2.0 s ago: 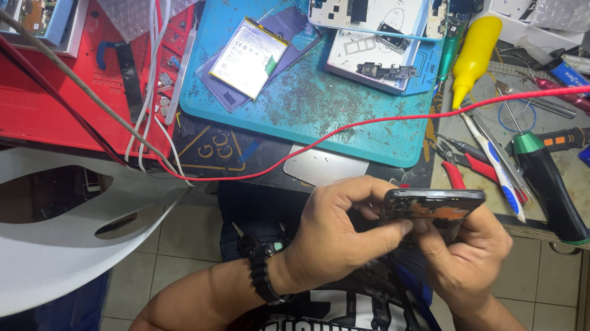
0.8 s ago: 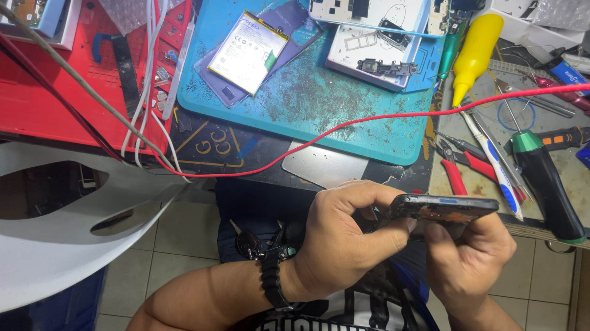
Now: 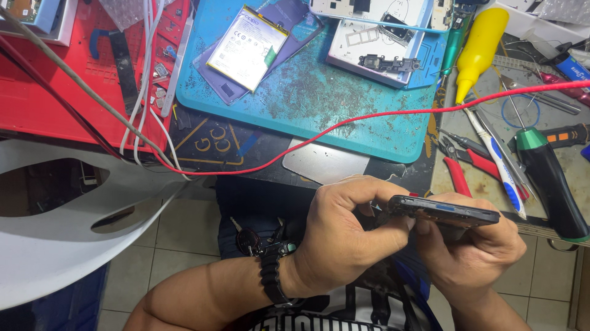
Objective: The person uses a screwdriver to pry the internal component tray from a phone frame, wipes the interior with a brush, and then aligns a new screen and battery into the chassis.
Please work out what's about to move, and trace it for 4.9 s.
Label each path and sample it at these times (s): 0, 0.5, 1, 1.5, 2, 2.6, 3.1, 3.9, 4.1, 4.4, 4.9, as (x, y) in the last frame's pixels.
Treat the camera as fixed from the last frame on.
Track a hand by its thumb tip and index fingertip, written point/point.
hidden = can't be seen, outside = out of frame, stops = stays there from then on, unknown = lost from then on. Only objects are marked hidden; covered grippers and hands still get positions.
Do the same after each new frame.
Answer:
left hand: (406, 224)/(411, 213) (406, 225)/(412, 208) (401, 227)/(409, 211) (404, 227)/(414, 208) (405, 227)/(412, 214) (405, 224)/(412, 206) (403, 223)/(414, 206) (408, 222)/(415, 204) (406, 220)/(413, 207) (406, 218)/(415, 202) (404, 219)/(413, 196)

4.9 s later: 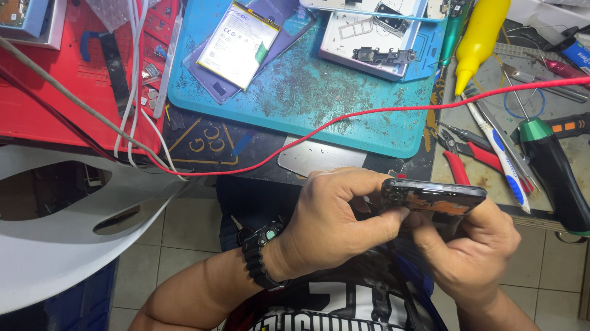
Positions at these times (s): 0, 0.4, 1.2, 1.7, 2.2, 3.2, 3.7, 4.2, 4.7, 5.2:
black smartphone with open back: (433, 199) (423, 199) (418, 201) (410, 205) (406, 206) (407, 217) (424, 205) (421, 190) stops
silver phone battery with yellow edges: (238, 46) (238, 46) (238, 46) (238, 46) (238, 46) (238, 46) (238, 46) (249, 44) (248, 30) (393, 210)
left hand: (397, 217)/(407, 192) (394, 214)/(406, 192) (396, 218)/(404, 192) (390, 216)/(401, 199) (385, 217)/(397, 203) (390, 210)/(391, 180) (302, 103)/(279, 73) (259, 67)/(232, 30) (263, 73)/(225, 25) (394, 247)/(382, 198)
right hand: (413, 210)/(426, 191) (405, 212)/(418, 192) (408, 215)/(419, 197) (404, 218)/(418, 201) (401, 219)/(408, 196) (410, 236)/(415, 192) (430, 226)/(435, 175) (441, 221)/(443, 165) (432, 215)/(436, 160) (417, 219)/(435, 167)

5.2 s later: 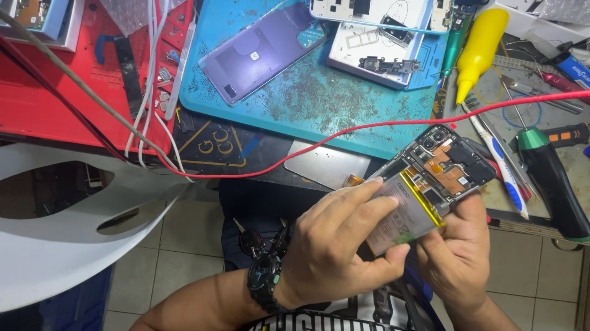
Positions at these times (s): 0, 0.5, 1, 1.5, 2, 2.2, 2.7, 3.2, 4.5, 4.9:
black smartphone with open back: (426, 191) (425, 192) (428, 192) (431, 188) (430, 189) (425, 195) (420, 201) (419, 205) (417, 209) (417, 211)
silver phone battery with yellow edges: (402, 213) (405, 204) (412, 207) (414, 209) (414, 208) (410, 217) (404, 223) (405, 230) (407, 230) (410, 230)
left hand: (401, 250)/(391, 201) (403, 235)/(395, 200) (405, 261)/(406, 208) (379, 241)/(396, 201) (391, 251)/(379, 178) (402, 231)/(389, 166) (395, 228)/(386, 189) (396, 224)/(392, 209) (397, 231)/(388, 209) (398, 233)/(389, 210)
right hand: (423, 224)/(441, 172) (419, 223)/(438, 175) (438, 223)/(444, 172) (448, 217)/(445, 160) (453, 221)/(452, 162) (446, 224)/(445, 167) (426, 226)/(435, 181) (433, 224)/(436, 185) (436, 212)/(434, 188) (437, 213)/(431, 190)

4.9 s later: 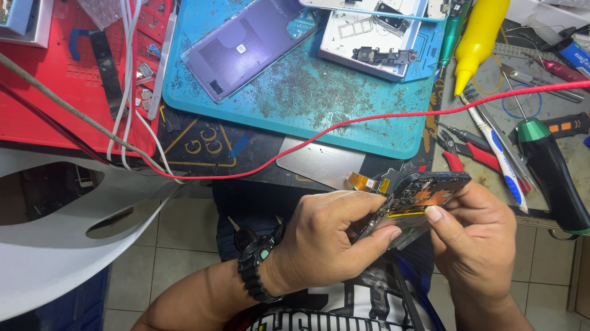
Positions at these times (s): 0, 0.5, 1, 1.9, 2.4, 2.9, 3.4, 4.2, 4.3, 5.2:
black smartphone with open back: (413, 208) (413, 210) (412, 206) (406, 196) (393, 188) (401, 192) (402, 194) (405, 193) (405, 193) (410, 191)
left hand: (393, 233)/(384, 208) (394, 234)/(386, 207) (393, 230)/(382, 209) (398, 252)/(391, 158) (402, 247)/(383, 151) (403, 250)/(385, 151) (407, 253)/(384, 154) stops
right hand: (433, 209)/(427, 185) (433, 211)/(428, 190) (423, 212)/(436, 179) (400, 253)/(422, 192) (418, 221)/(422, 207) (423, 224)/(428, 217) (425, 226)/(431, 225) (427, 228)/(435, 223) (427, 228)/(434, 226) (431, 225)/(438, 224)

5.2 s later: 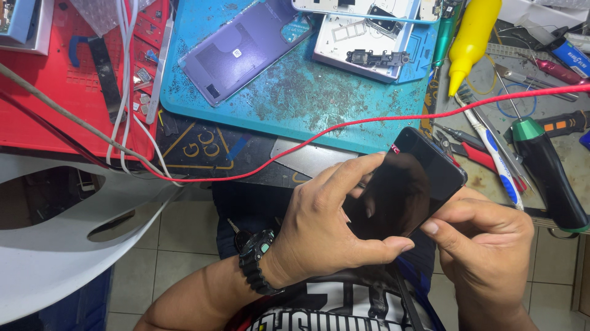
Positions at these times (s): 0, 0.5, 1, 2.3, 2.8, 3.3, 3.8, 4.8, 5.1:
black smartphone with open back: (405, 190) (404, 190) (402, 189) (403, 190) (402, 189) (402, 190) (403, 190) (426, 198) (415, 211)
left hand: (404, 251)/(382, 156) (405, 248)/(382, 157) (404, 248)/(381, 155) (405, 249)/(381, 155) (403, 248)/(380, 154) (403, 248)/(380, 154) (404, 249)/(382, 154) (388, 222)/(385, 176) (371, 235)/(373, 208)
right hand: (427, 225)/(434, 223) (426, 225)/(433, 221) (425, 223)/(431, 223) (425, 224)/(432, 225) (425, 224)/(431, 222) (425, 224)/(431, 222) (425, 224)/(431, 222) (432, 210)/(441, 178) (418, 231)/(428, 191)

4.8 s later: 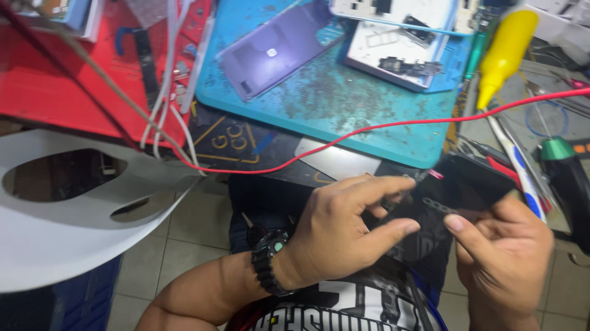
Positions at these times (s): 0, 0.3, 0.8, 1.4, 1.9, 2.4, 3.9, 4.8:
black smartphone with open back: (449, 208) (436, 220) (455, 220) (498, 176) (474, 172) (482, 171) (488, 214) (434, 290)
beige charging cable: (124, 97) (124, 97) (124, 97) (124, 120) (157, 127) (165, 121) (178, 123) (196, 127)
left hand: (412, 226)/(412, 182) (394, 238)/(396, 212) (286, 207)/(291, 211) (258, 201)/(265, 194) (371, 242)/(381, 215) (389, 227)/(396, 212) (379, 250)/(378, 208) (357, 260)/(365, 260)
right hand: (452, 220)/(462, 190) (434, 241)/(447, 202) (431, 249)/(435, 239) (471, 214)/(466, 199) (472, 199)/(461, 203) (459, 199)/(455, 173) (442, 235)/(440, 219) (403, 289)/(400, 274)

